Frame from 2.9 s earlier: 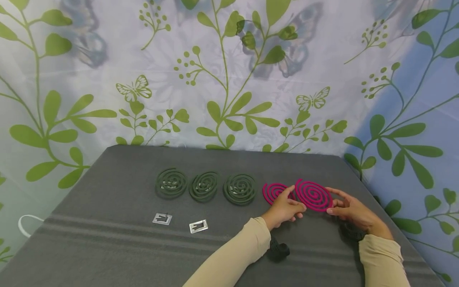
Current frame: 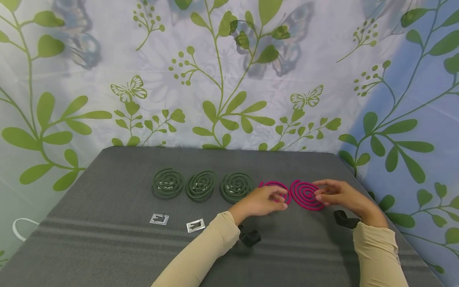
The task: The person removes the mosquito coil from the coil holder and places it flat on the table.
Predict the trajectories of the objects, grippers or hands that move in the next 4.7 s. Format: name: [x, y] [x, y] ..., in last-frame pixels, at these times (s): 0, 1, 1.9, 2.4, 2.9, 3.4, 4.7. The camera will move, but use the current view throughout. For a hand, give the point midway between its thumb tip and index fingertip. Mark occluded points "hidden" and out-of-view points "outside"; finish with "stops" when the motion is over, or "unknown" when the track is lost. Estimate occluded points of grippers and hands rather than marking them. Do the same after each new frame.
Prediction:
left hand: [291, 202] [271, 186] [243, 188] [230, 186] [225, 187] [225, 187] [228, 185]
right hand: [318, 192] [294, 181] [271, 185] [262, 188] [254, 185] stops

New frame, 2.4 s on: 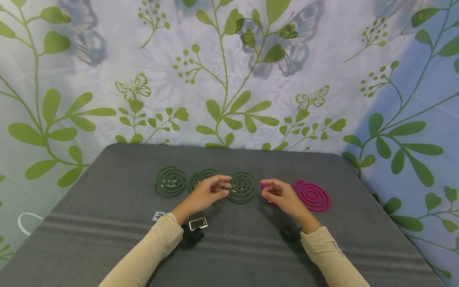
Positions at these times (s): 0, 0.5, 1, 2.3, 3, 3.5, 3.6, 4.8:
dark green mosquito coil: [240, 187] [240, 187] [240, 186] [240, 183] [243, 178] [243, 176] [242, 177] [244, 202]
left hand: [233, 186] [229, 187] [228, 187] [232, 185] [233, 178] [232, 176] [232, 176] [230, 199]
right hand: [266, 189] [257, 186] [254, 187] [254, 187] [258, 181] [259, 180] [260, 181] [261, 201]

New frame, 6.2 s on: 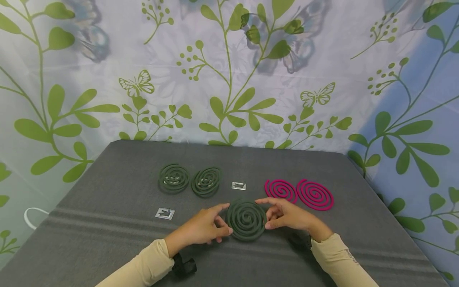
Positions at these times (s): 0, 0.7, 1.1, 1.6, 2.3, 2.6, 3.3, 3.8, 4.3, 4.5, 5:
left hand: [235, 219] [234, 220] [234, 221] [233, 222] [235, 223] [234, 221] [230, 203] [216, 186] [206, 178] [204, 176] [200, 174]
right hand: [263, 215] [264, 216] [264, 217] [265, 218] [265, 214] [264, 212] [260, 201] [254, 196] [245, 189] [239, 186] [230, 177]

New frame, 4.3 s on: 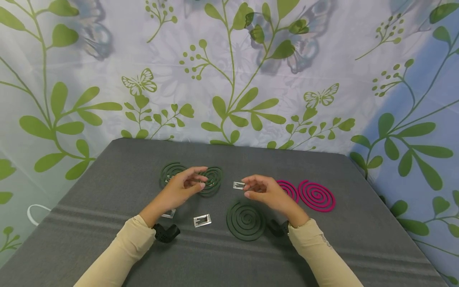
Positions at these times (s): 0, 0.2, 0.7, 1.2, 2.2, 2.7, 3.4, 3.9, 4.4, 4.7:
left hand: [208, 178] [206, 176] [202, 174] [199, 175] [194, 178] [197, 181] [198, 178] [196, 178] [197, 176] [198, 175]
right hand: [247, 189] [241, 186] [232, 177] [222, 176] [222, 181] [222, 180] [224, 177] [222, 178] [223, 175] [225, 174]

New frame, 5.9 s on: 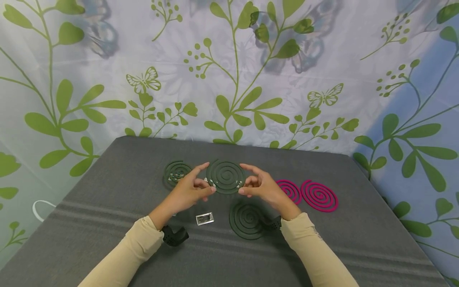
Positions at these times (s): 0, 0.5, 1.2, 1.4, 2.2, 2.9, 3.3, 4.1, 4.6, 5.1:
dark green mosquito coil: [225, 176] [233, 182] [243, 191] [247, 194] [262, 207] [275, 216] [280, 219] [292, 222] [295, 225] [295, 229]
left hand: [215, 176] [222, 182] [232, 190] [235, 193] [252, 204] [263, 211] [269, 214] [282, 218] [286, 223] [285, 227]
right hand: [243, 178] [250, 183] [263, 190] [267, 193] [280, 204] [290, 212] [297, 214] [308, 216] [311, 219] [310, 222]

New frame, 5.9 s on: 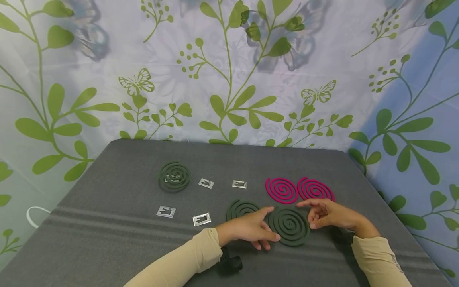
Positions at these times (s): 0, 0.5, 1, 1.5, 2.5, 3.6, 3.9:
left hand: [281, 223] [281, 222] [276, 220] [264, 214] [239, 202] [215, 184] [211, 180]
right hand: [306, 217] [308, 217] [304, 212] [294, 202] [275, 201] [250, 192] [244, 191]

